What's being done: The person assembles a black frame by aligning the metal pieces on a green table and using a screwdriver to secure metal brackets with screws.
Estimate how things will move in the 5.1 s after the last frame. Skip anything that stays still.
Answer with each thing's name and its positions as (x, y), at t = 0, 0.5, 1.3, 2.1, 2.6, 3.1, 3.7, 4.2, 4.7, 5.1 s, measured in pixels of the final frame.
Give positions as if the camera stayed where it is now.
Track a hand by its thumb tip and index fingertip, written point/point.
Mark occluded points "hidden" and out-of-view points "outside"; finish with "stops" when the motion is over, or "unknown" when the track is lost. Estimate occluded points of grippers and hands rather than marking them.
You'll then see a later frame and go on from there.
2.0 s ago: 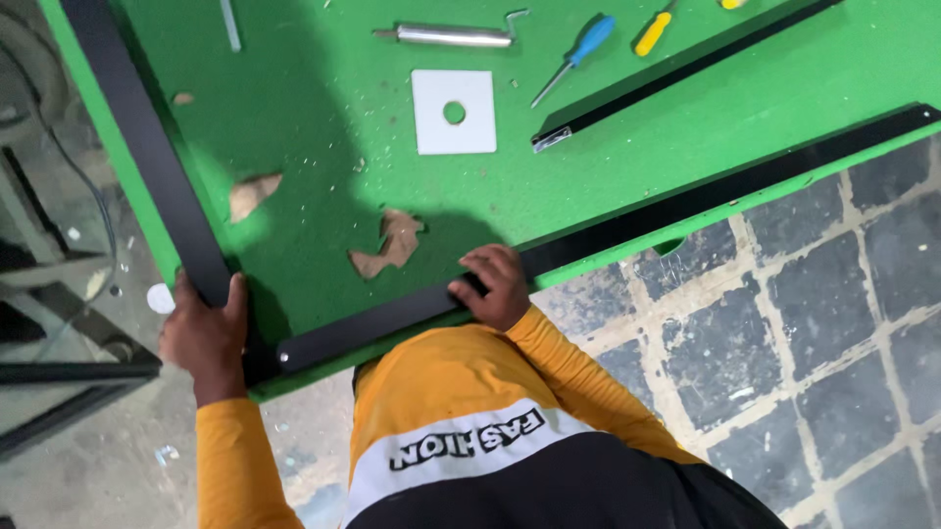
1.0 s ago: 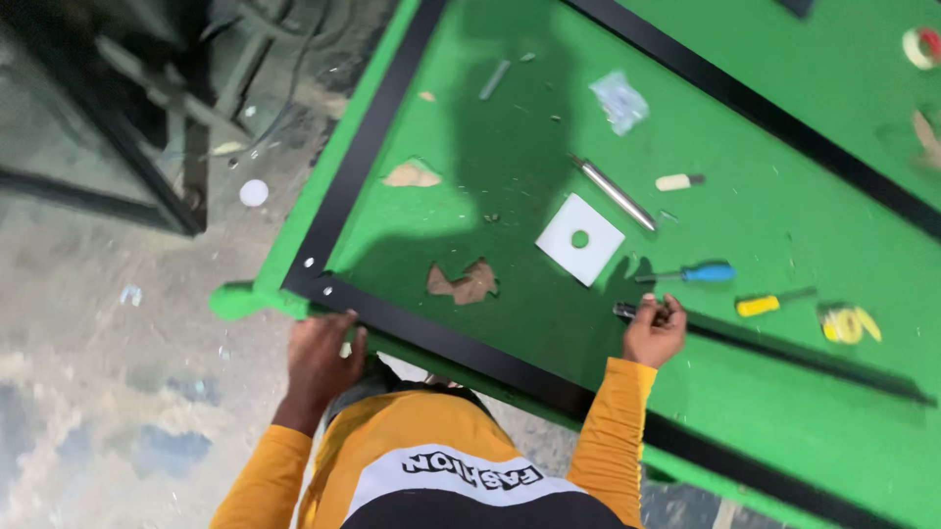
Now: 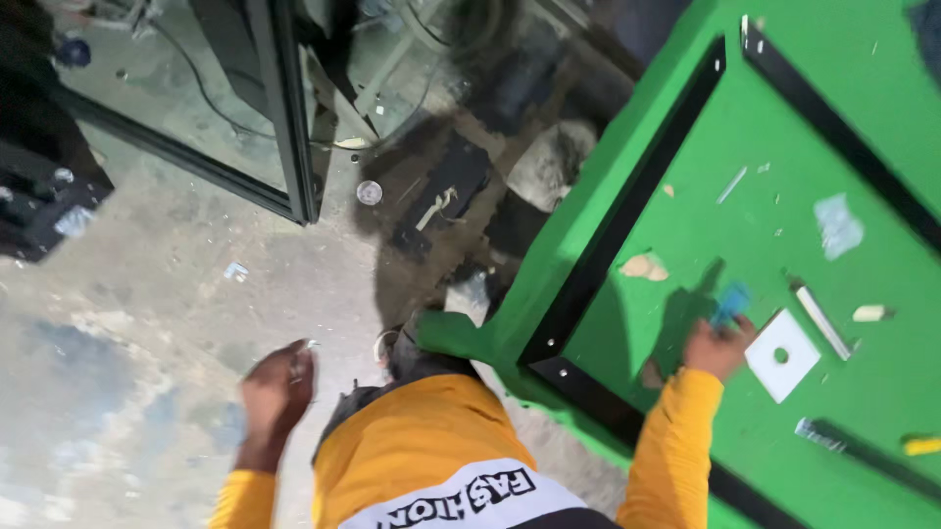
blue-handled screwdriver: (728, 309) (712, 202) (632, 182) (648, 207) stops
long black frame bar: (845, 140) (845, 140) (845, 140) outside outside outside outside outside stops
short black frame bar: (629, 198) (629, 198) (629, 198) (546, 145) (553, 157) (571, 109) (568, 105) (567, 100) (553, 105) (553, 105)
left hand: (312, 349)/(309, 340) (461, 247)/(462, 238) outside outside outside outside outside outside (528, 182)/(532, 191) (669, 142)/(717, 170)
right hand: (706, 320)/(740, 312) (686, 245)/(720, 226) (602, 196)/(633, 212) (560, 315)/(549, 371) (567, 316)/(556, 366) (538, 168)/(569, 198) (545, 142)/(573, 179) (566, 152)/(596, 191) (901, 414)/(918, 475) (806, 167)/(803, 133)

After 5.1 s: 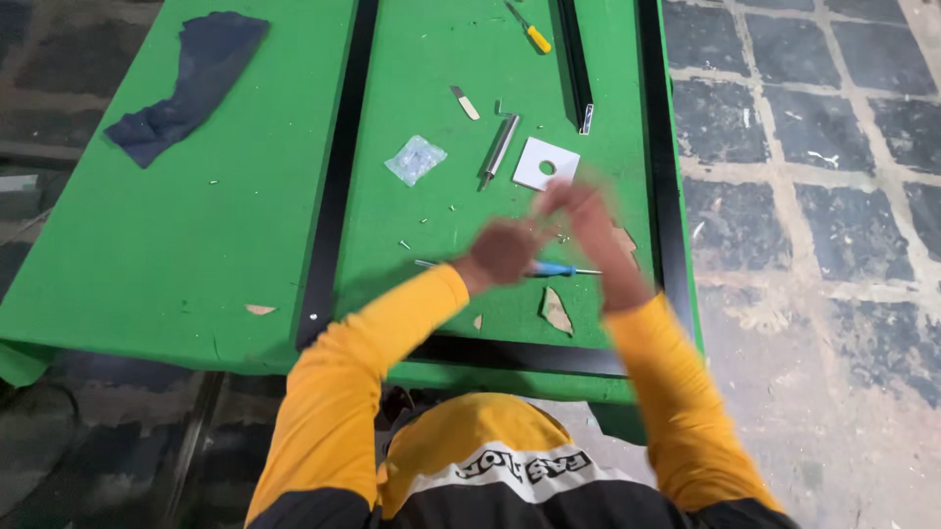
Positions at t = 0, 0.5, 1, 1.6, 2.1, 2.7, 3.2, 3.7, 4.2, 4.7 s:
blue-handled screwdriver: (556, 269) (556, 269) (527, 256) (631, 327) (660, 369) (628, 371) (702, 401) (637, 340) (632, 329) (615, 315)
left hand: (534, 267)/(553, 232) (349, 105)/(334, 116) (476, 350)/(460, 311) (472, 372)/(453, 332) (488, 414)/(479, 406) (500, 416)/(490, 412) (491, 412)/(480, 412) (552, 361)/(543, 342) (526, 376)/(534, 346) (553, 359)/(546, 345)
right hand: (575, 189)/(543, 191) (441, 450)/(456, 447) (526, 274)/(529, 247) (627, 329)/(638, 314) (665, 383)/(668, 355) (643, 394)/(640, 366) (704, 420)/(710, 392) (639, 345)/(662, 328) (625, 323)/(660, 316) (634, 301)/(618, 307)

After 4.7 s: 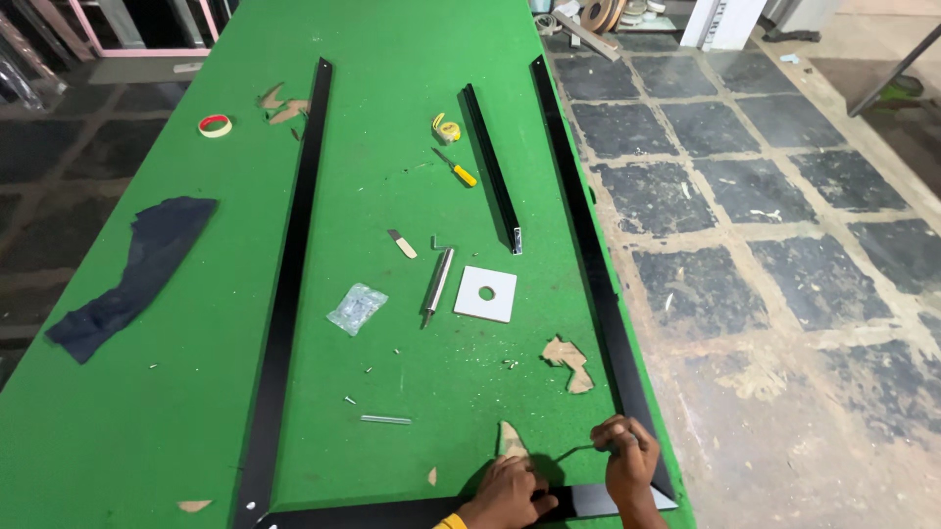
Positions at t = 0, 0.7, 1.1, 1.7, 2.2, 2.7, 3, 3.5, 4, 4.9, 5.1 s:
blue-handled screwdriver: (607, 444) (653, 441) (721, 468) (712, 468) (686, 510) (674, 480) (684, 487) (770, 501) (740, 518) (718, 459) (706, 461)
left hand: (556, 512)/(545, 493) (594, 496)/(573, 493) (621, 459)/(614, 441) (661, 468)/(657, 421) (665, 504)/(674, 460) (664, 490)/(684, 468) (657, 491)/(685, 471) (684, 509)/(681, 452) outside/(622, 493) (635, 521)/(626, 475) (632, 517)/(620, 473)
right hand: (621, 431)/(607, 439) (667, 430)/(650, 450) (761, 453)/(743, 474) (706, 447)/(692, 453) (664, 494)/(667, 502) (664, 468)/(671, 475) (659, 475)/(666, 484) (750, 484)/(743, 487) (792, 505)/(766, 518) (713, 462)/(712, 470) (710, 456)/(705, 473)

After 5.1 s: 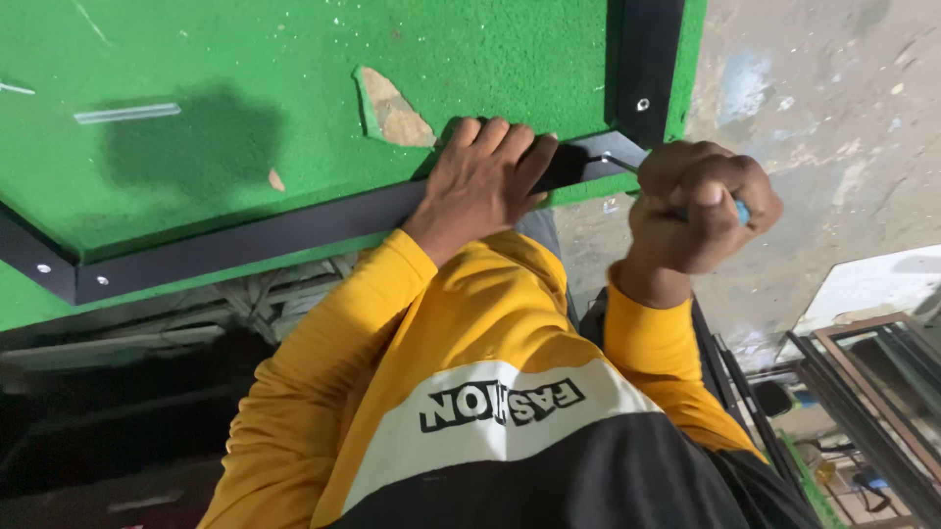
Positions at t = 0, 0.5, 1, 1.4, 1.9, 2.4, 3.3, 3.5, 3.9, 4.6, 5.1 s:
blue-handled screwdriver: (691, 197) (790, 311) (568, 242) (334, 179) (69, 183) (85, 163) outside outside outside (74, 179) (8, 200)
left hand: (543, 200)/(547, 140) (533, 215)/(540, 163) (402, 252)/(379, 222) (321, 272)/(271, 226) (302, 152)/(283, 119) (315, 139)/(293, 97) (190, 167)/(156, 118) (252, 156)/(209, 117) (146, 174)/(115, 179) (32, 173)/outside outside
right hand: (704, 197)/(677, 210) (901, 488)/(819, 425) (604, 276)/(572, 272) (329, 178)/(317, 195) outside outside outside outside outside outside outside

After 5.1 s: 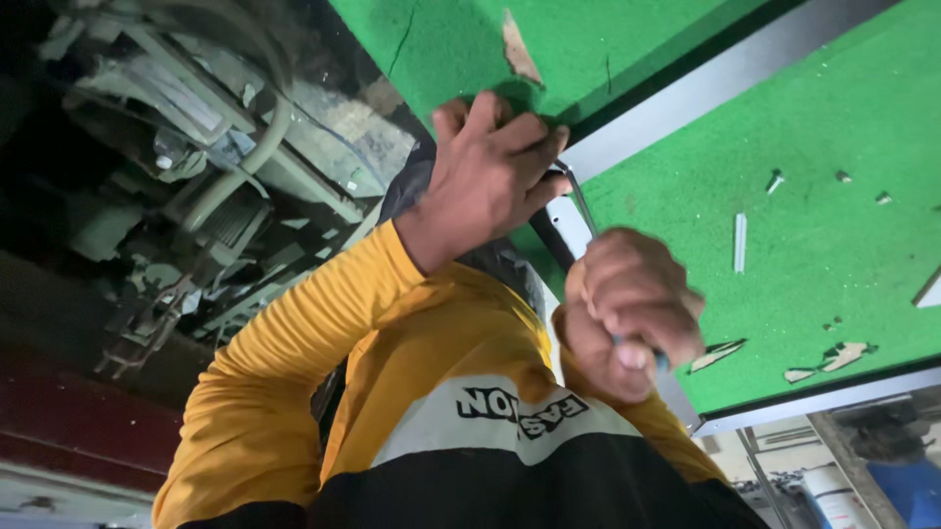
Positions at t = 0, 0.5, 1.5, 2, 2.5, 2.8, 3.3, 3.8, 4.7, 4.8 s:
blue-handled screwdriver: (617, 287) (640, 332) (716, 359) stops
small clear plastic bag: (908, 113) (908, 113) outside (865, 178) (781, 306) (772, 348) (750, 349) (737, 352) (718, 339) (716, 340)
left hand: (564, 193)/(565, 136) (578, 222)/(575, 178) (587, 208)/(594, 176) (596, 180)/(595, 155) (704, 277)/(714, 245) (755, 346)/(740, 345) (769, 343)/(753, 337) (778, 361)/(762, 358) (776, 336)/(752, 319) (778, 337)/(753, 319)
right hand: (637, 348)/(622, 327) (698, 381)/(664, 355) (923, 172)/outside (848, 182)/(888, 165) (810, 337)/(802, 299) (789, 385)/(777, 341) (738, 367)/(748, 350) (748, 357)/(743, 359) stops

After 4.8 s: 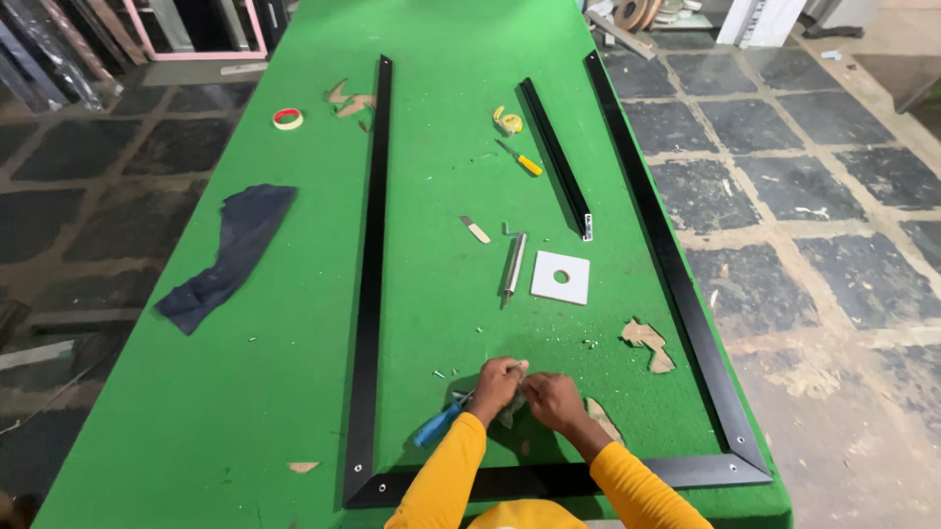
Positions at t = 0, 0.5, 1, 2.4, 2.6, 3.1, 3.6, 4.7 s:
small clear plastic bag: (513, 404) (504, 408) (505, 404) (483, 357) (482, 354) (473, 343) (517, 408) hidden
torn strip of clear plastic: hidden hidden hidden (570, 411) (572, 412) (562, 408) (540, 408) hidden
left hand: (525, 363)/(517, 375) (520, 371)/(517, 380) (519, 364)/(514, 380) (486, 394)/(478, 387) (474, 378)/(472, 376) (469, 370)/(467, 364) (549, 441)/(546, 433) (490, 371)/(486, 365)
right hand: (524, 388)/(526, 388) (515, 390)/(520, 393) (512, 416)/(510, 413) (603, 407)/(600, 428) (603, 407)/(602, 429) (594, 400)/(593, 421) (549, 413)/(536, 415) outside

